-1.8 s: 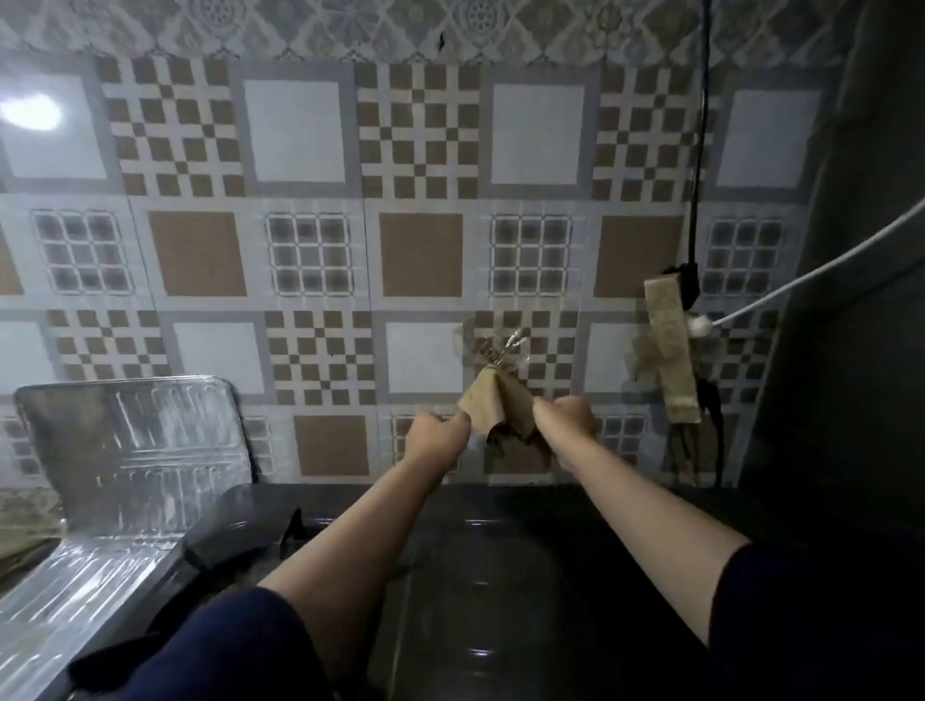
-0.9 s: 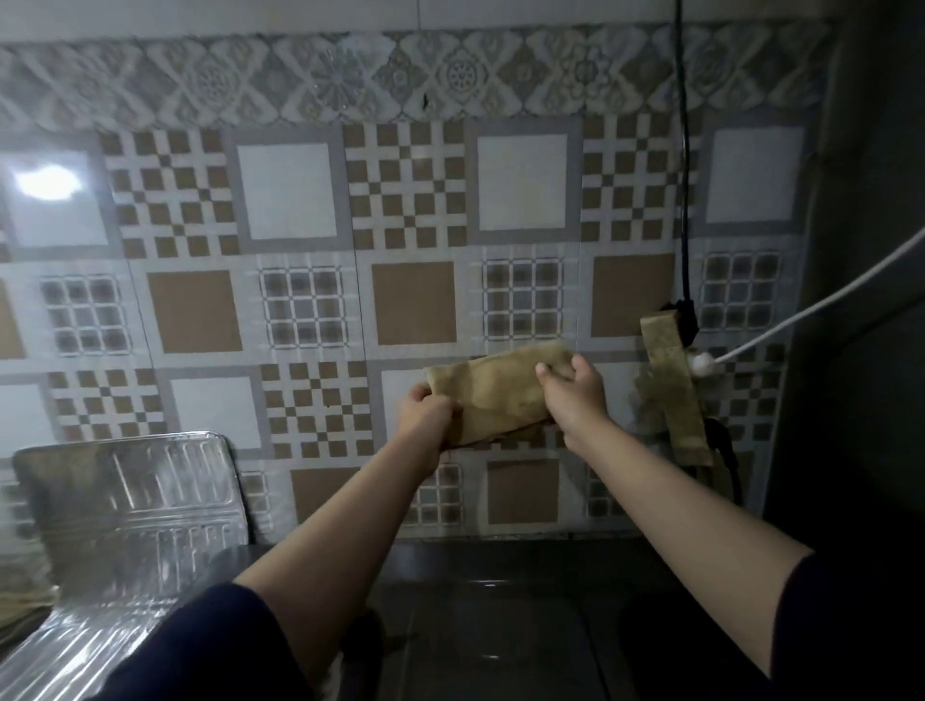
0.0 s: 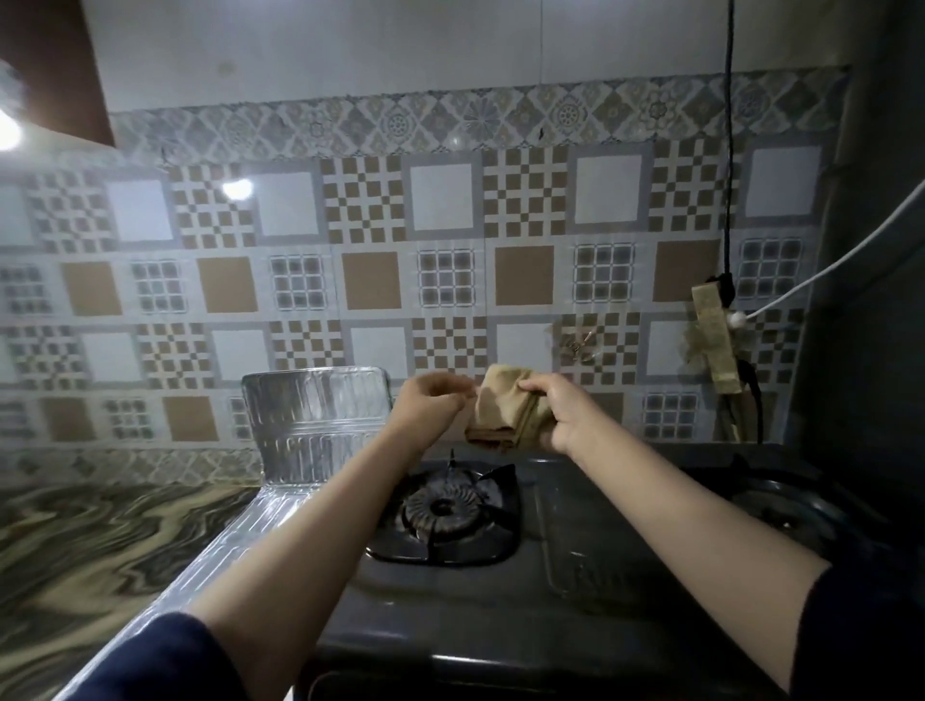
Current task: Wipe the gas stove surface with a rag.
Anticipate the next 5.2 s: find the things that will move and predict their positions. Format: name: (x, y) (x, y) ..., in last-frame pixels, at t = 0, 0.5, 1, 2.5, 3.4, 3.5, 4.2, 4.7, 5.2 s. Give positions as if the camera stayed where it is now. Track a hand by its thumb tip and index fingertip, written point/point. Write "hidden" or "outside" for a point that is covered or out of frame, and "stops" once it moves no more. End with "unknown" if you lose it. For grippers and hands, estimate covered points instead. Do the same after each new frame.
tan cloth rag: (506, 408) (417, 471) (381, 489) (377, 623) (418, 632) (436, 637) (553, 629) (621, 605) (533, 448)
left hand: (467, 402)/(479, 389) (397, 470)/(386, 459) (342, 579)/(308, 554) (372, 654)/(289, 586) (375, 648)/(318, 575) (375, 644)/(338, 573) (440, 588)/(365, 564) (440, 590)/(365, 567) (463, 574)/(363, 568)
right hand: (513, 389)/(512, 392) (436, 462)/(421, 468) (380, 472)/(398, 459) (422, 611)/(348, 608) (470, 616)/(388, 612) (484, 615)/(402, 614) (592, 624)/(517, 623) (664, 583)/(610, 629) (555, 467)/(545, 457)

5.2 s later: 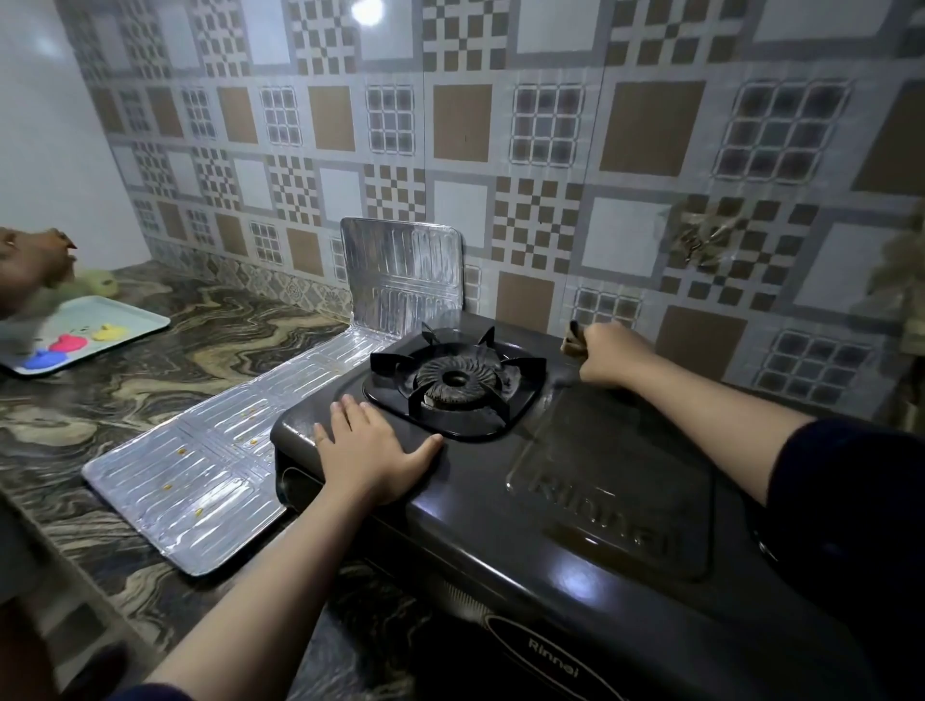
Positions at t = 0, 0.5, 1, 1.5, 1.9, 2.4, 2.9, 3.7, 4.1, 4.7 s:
tan cloth rag: (575, 344) (560, 372) (540, 409) (506, 465) (506, 502) (563, 528) (654, 400) (618, 387) (596, 428) (555, 512)
left hand: (439, 435)/(359, 398) (440, 434)/(360, 399) (441, 434)/(360, 401) (441, 439)/(360, 405) (435, 439)/(368, 405) (429, 442)/(386, 399) (522, 571)/(540, 438) (528, 579)/(538, 437) (534, 573)/(539, 435) (534, 573)/(538, 438)
right hand: (592, 371)/(588, 359) (565, 386)/(562, 358) (547, 427)/(543, 384) (515, 488)/(498, 438) (521, 539)/(493, 504) (585, 557)/(556, 563) (657, 414)/(648, 413) (642, 413)/(621, 372) (618, 467)/(595, 406) (584, 579)/(553, 488)

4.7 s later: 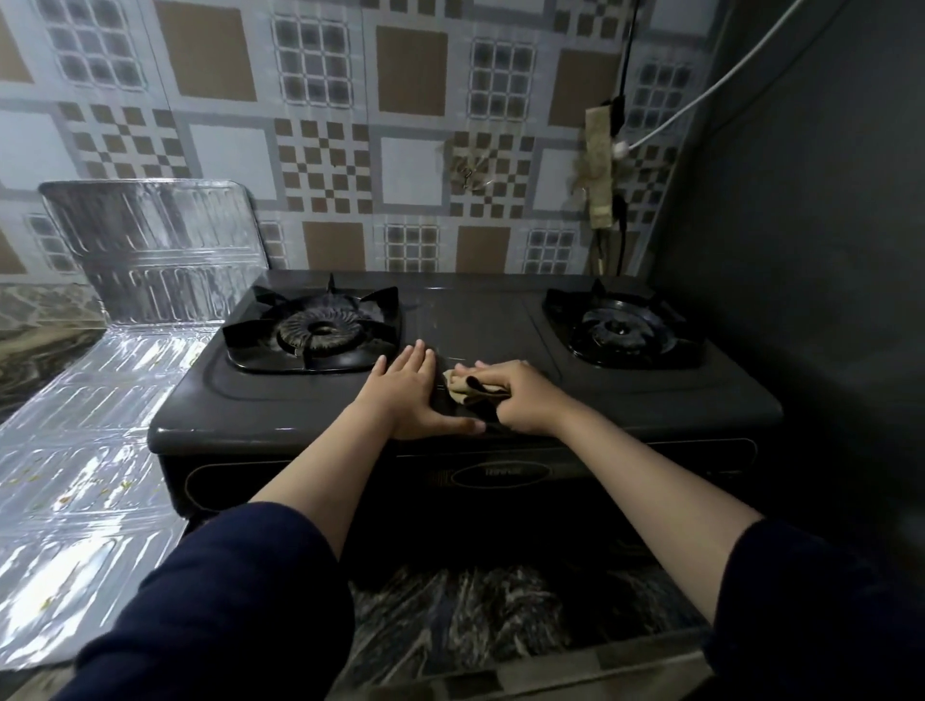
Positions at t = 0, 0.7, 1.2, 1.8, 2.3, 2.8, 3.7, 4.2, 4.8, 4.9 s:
tan cloth rag: (468, 386) (499, 385) (522, 295) (487, 264) (489, 301) (503, 342) (531, 399) (595, 362) (706, 359) (712, 361)
left hand: (478, 426)/(430, 344) (478, 434)/(430, 346) (499, 375)/(437, 346) (477, 338)/(445, 306) stops
right hand: (505, 415)/(458, 373) (535, 398)/(491, 396) (545, 307)/(539, 310) (510, 276)/(480, 258) (515, 312)/(496, 297) (541, 354)/(500, 329) (580, 408)/(512, 385) (616, 374)/(615, 380) (716, 388)/(722, 355) (722, 388)/(719, 359)

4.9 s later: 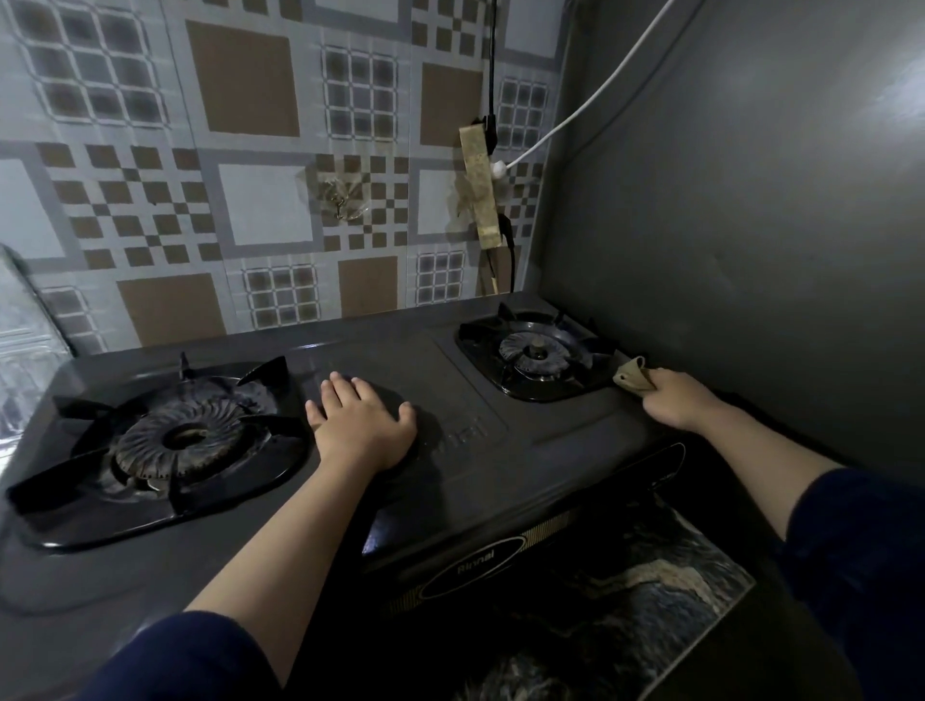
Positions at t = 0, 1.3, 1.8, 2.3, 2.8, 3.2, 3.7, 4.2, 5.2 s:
tan cloth rag: (633, 376) (500, 447) (499, 356) (436, 292) (355, 333) (415, 327) (461, 317) (493, 305) (499, 294)
left hand: (405, 402)/(351, 375) (406, 402)/(352, 376) (405, 401)/(354, 374) (441, 364)/(388, 342) stops
right hand: (651, 402)/(636, 371) (518, 479)/(506, 422) (513, 367)/(509, 374) (467, 296)/(441, 302) (394, 329)/(342, 327) (444, 310)/(397, 324) (483, 297)/(482, 318) (514, 290)/(515, 290) (519, 302)/(517, 295)

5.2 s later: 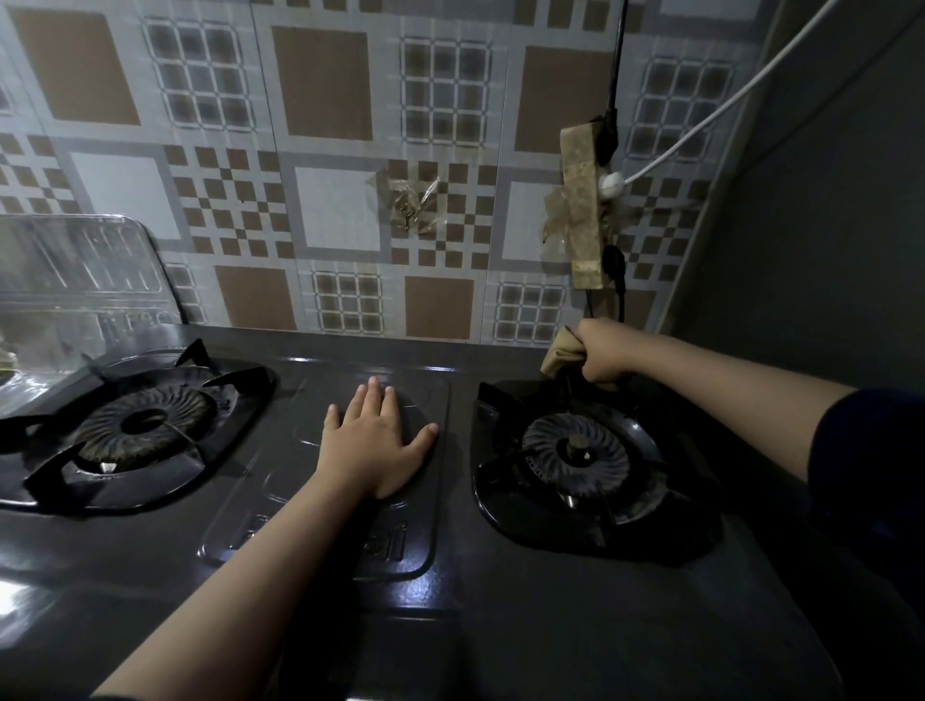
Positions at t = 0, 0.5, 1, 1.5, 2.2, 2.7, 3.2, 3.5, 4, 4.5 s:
tan cloth rag: (564, 353) (568, 361) (611, 363) (629, 368) (663, 379) (695, 438) (716, 463) (673, 510) (646, 563) (602, 451)
right hand: (592, 370)/(588, 361) (599, 380)/(592, 379) (639, 390)/(623, 389) (657, 370)/(645, 389) (666, 416)/(672, 403) (716, 489)/(713, 477) (710, 534)/(733, 501) (688, 583)/(709, 541) (655, 617)/(661, 592) (600, 424)/(590, 436)

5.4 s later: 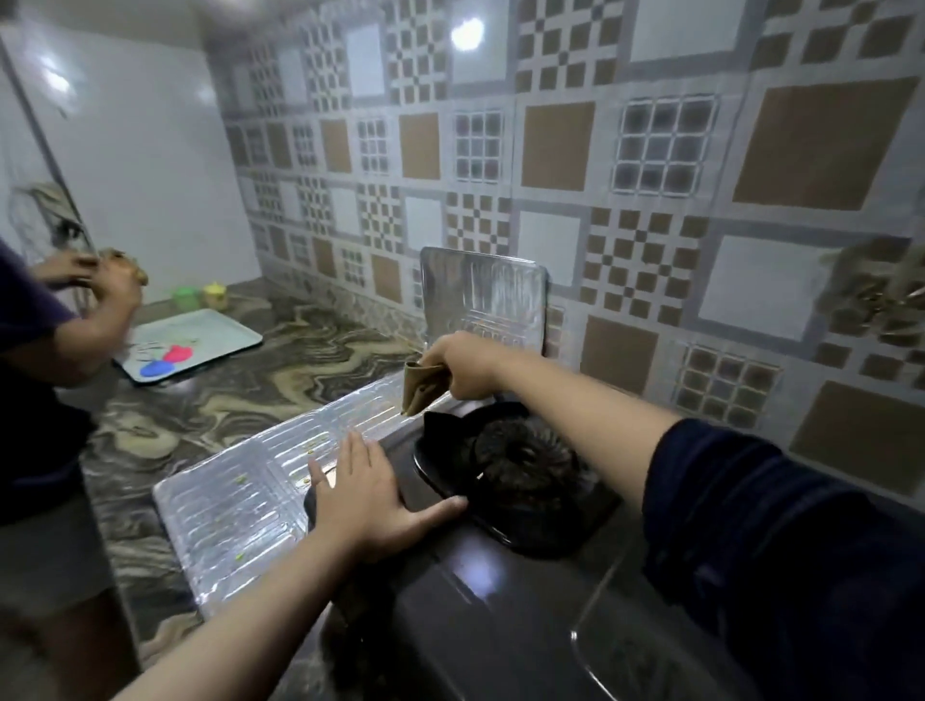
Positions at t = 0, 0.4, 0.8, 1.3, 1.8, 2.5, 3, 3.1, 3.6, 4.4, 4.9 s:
tan cloth rag: (422, 386) (405, 419) (409, 402) (468, 371) (491, 360) (552, 370) (572, 382) (572, 383) (639, 415) (510, 359) (570, 379)
left hand: (465, 499)/(372, 430) (461, 502)/(370, 437) (459, 503)/(367, 431) (460, 505)/(368, 432) (459, 504)/(369, 433) (459, 503)/(371, 435) (460, 507)/(373, 437) (459, 507)/(373, 437) (458, 509)/(375, 452) (460, 503)/(371, 431) (462, 508)/(377, 444)
right hand: (457, 376)/(419, 379) (436, 402)/(411, 418) (434, 387)/(427, 398) (486, 365)/(476, 378) (514, 363)/(508, 372) (579, 378)/(567, 385) (594, 390)/(581, 399) (595, 389)/(579, 395) (662, 430)/(657, 428) (530, 376)/(508, 374) (594, 383)/(562, 402)

